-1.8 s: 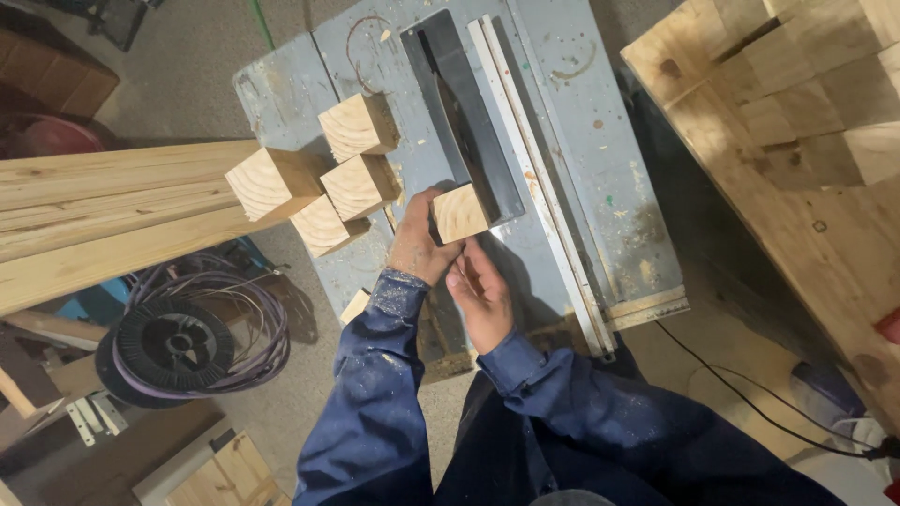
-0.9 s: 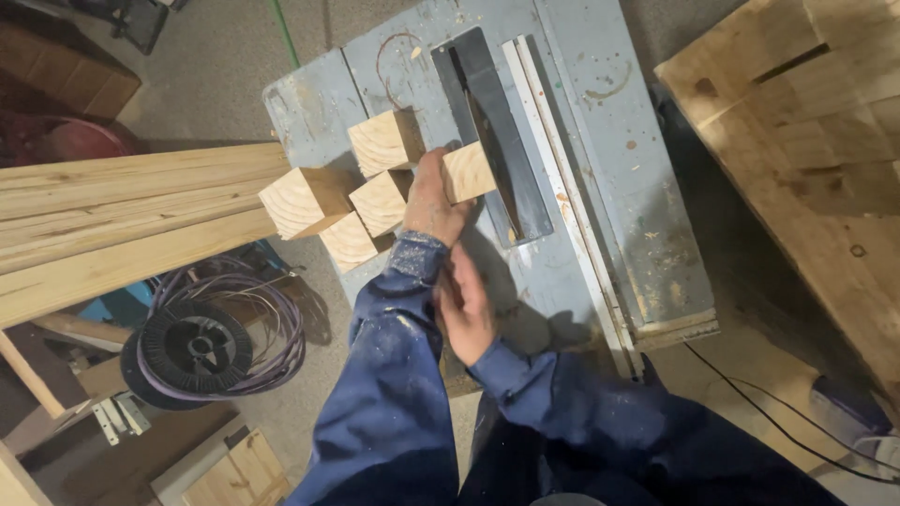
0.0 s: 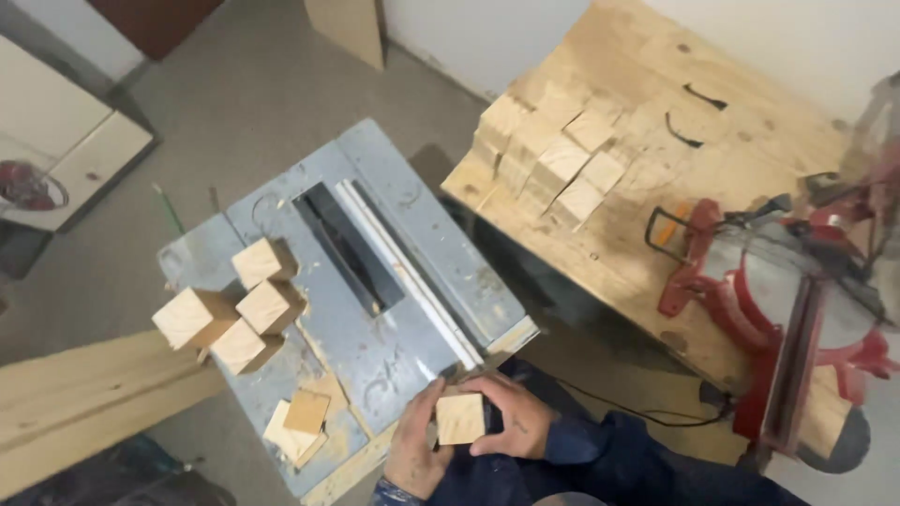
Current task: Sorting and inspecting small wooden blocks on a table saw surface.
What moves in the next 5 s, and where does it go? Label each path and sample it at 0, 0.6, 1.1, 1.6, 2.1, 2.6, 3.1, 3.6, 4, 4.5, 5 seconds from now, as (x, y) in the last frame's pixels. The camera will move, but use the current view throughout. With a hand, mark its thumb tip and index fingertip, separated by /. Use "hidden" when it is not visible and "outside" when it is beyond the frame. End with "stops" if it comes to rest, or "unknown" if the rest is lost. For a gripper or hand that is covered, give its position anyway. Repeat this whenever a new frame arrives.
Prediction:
wooden block: (460, 419) (646, 149) (618, 164) (592, 178) stops
wooden block: (191, 319) (191, 319) (191, 319) (141, 324) (384, 395) (398, 322) (382, 316) (380, 307) (373, 300) (365, 288) (360, 279)
left hand: (450, 432)/(438, 382) (492, 393)/(464, 356) (387, 362)/(386, 350) (210, 338)/(182, 294) (388, 394)/(391, 369) (418, 341)/(399, 330) (411, 330)/(397, 321) (402, 380)/(395, 366) stops
right hand: (467, 446)/(456, 384) (626, 186)/(648, 192) (558, 224)/(570, 204) (540, 345)/(547, 315) (412, 431)/(398, 347) (426, 342)/(401, 315) (416, 328)/(396, 304) (407, 314)/(391, 297) (401, 306)/(386, 290) (396, 296)/(380, 281) (395, 290)/(375, 273)

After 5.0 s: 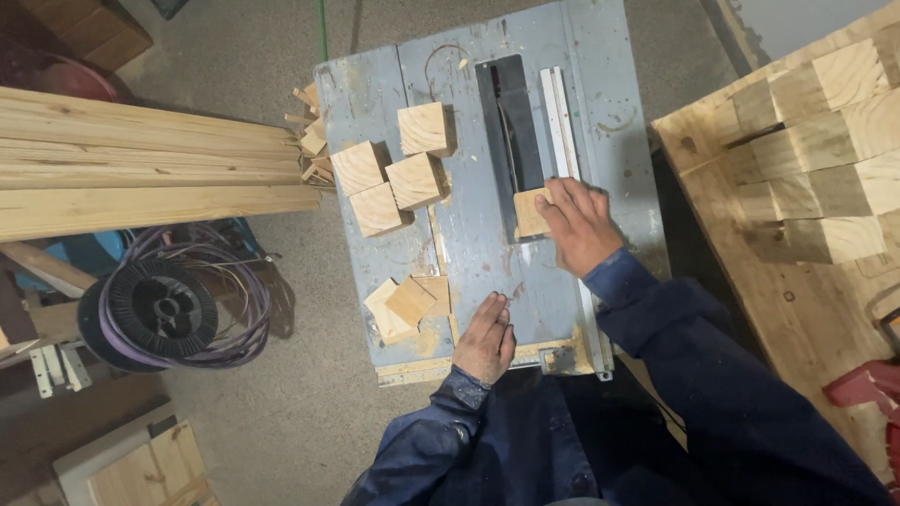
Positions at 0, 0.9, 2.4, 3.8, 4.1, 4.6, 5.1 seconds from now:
wooden block: (537, 212) (530, 176) (537, 307) (539, 227) (537, 217) (534, 199) (530, 164)
left hand: (512, 326)/(509, 309) (511, 326)/(508, 311) (510, 350)/(513, 335) (514, 358)/(520, 338) stops
right hand: (548, 228)/(538, 201) (540, 195)/(531, 164) (546, 326)/(530, 290) (552, 240)/(542, 218) (551, 231)/(541, 210) (547, 215)/(538, 191) (539, 183)/(529, 152)

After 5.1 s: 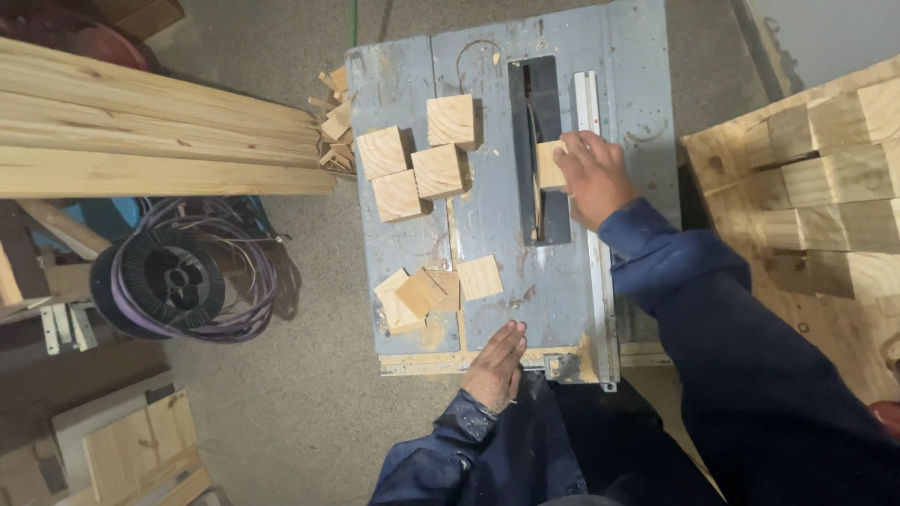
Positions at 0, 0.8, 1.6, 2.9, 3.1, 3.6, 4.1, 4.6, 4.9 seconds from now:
wooden block: (555, 164) (561, 319) (568, 306) (558, 223) (557, 218) (557, 180) (560, 212) (559, 318) (560, 321)
left hand: (519, 358)/(528, 338) (524, 355)/(527, 335) (548, 324)/(549, 311) (521, 341)/(528, 324) (522, 341)/(528, 324) (523, 343)/(529, 328) (517, 389)/(518, 383) (530, 324)/(521, 314) (533, 332)/(532, 318)
right hand: (563, 185)/(556, 152) (561, 342)/(561, 295) (566, 328)/(560, 304) (566, 243)/(561, 221) (565, 237)/(561, 214) (562, 199)/(558, 176) (581, 229)/(559, 205) (568, 337)/(558, 302) (570, 344)/(574, 291)

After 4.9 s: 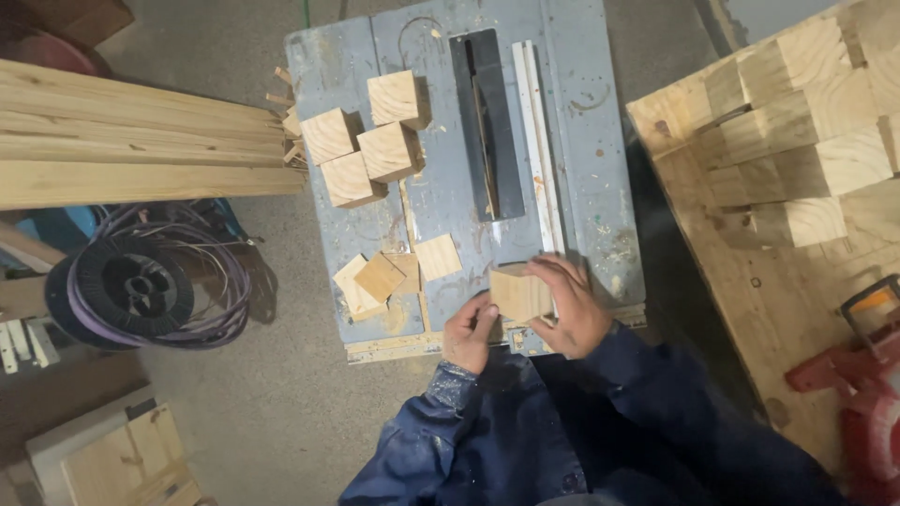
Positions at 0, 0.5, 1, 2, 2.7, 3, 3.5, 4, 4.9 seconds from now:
wooden block: (520, 292) (522, 242) (517, 225) (507, 162) (511, 189) (515, 229) (512, 238) (482, 301) (483, 255)
left hand: (495, 307)/(494, 293) (509, 324)/(509, 318) (514, 359)/(516, 343) (516, 363)/(524, 355) (527, 383)/(525, 366) (528, 384)/(527, 372) (522, 388)/(520, 383) (498, 397)/(495, 401) (485, 390)/(482, 391)
right hand: (531, 314)/(530, 261) (531, 261)/(520, 235) (526, 240)/(517, 216) (515, 184)/(507, 152) (523, 216)/(510, 180) (524, 250)/(516, 215) (525, 247)/(513, 238) (498, 317)/(492, 305) (499, 269)/(483, 258)

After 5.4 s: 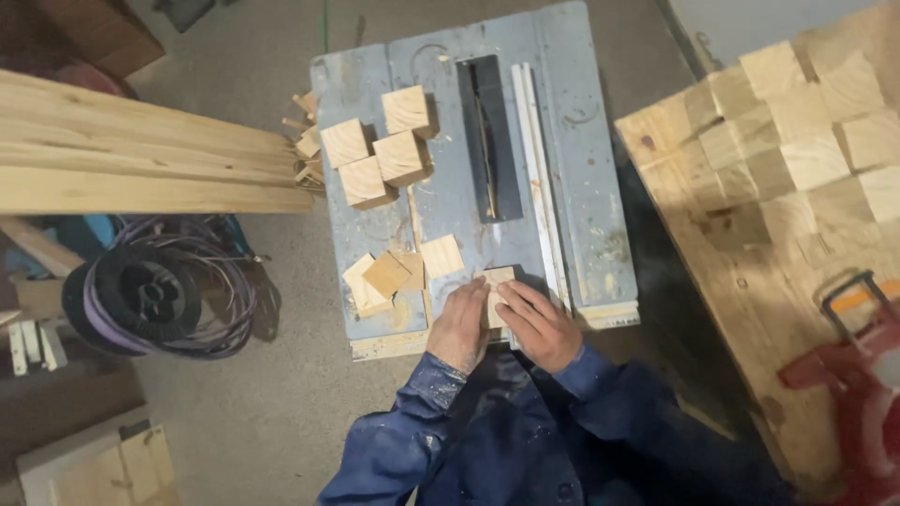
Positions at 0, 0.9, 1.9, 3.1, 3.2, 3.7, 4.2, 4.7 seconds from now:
wooden block: (499, 297) (481, 308) (470, 252) (827, 229) (814, 218) (792, 220) stops
wooden block: (399, 157) (399, 157) (399, 157) (399, 157) (399, 157) (399, 157) (466, 286) (500, 332)
left hand: (483, 317)/(488, 284) (469, 328)/(465, 290) (459, 270)/(459, 230) (506, 399)/(509, 360) (506, 403)/(508, 363) (407, 206)/(389, 153) (453, 307)/(453, 266) (483, 365)/(472, 335)
right hand: (507, 317)/(494, 305) (504, 356)/(510, 313) (518, 394)/(514, 372) (806, 256)/(856, 243) (829, 252)/(850, 236) (743, 310)/(810, 309) (562, 366)/(574, 338) (502, 354)/(514, 300)

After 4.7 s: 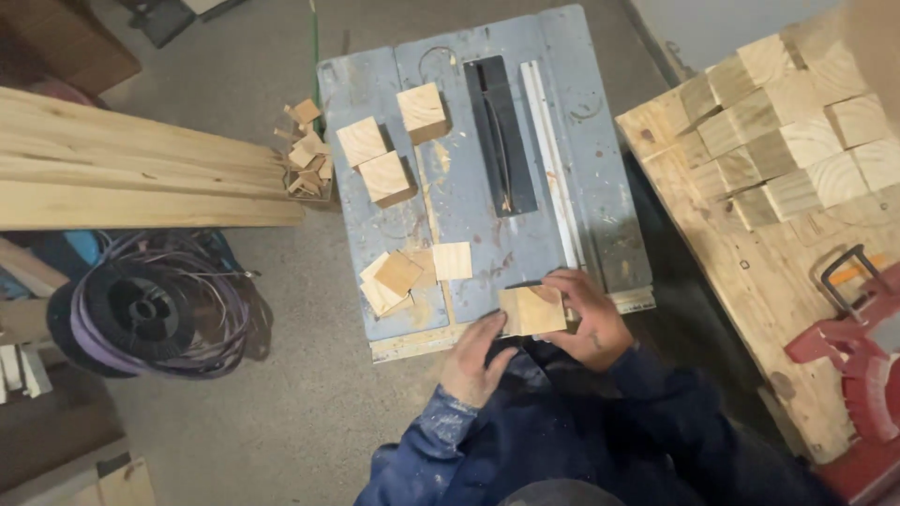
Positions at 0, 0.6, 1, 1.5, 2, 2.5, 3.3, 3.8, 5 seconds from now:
wooden block: (533, 309) (543, 268) (525, 224) (523, 217) (521, 208) (519, 200) (515, 179) (516, 178) (513, 160)
left hand: (517, 345)/(504, 315) (533, 291)/(530, 280) (514, 300)/(513, 287) (511, 305)/(511, 290) (510, 310)/(510, 296) stops
right hand: (534, 333)/(542, 278) (543, 278)/(538, 252) (538, 234)/(533, 209) (535, 229)/(532, 204) (533, 223)/(531, 193) (529, 216)/(530, 189) (528, 188)/(518, 166) (529, 190)/(519, 166) (527, 184)/(519, 153)

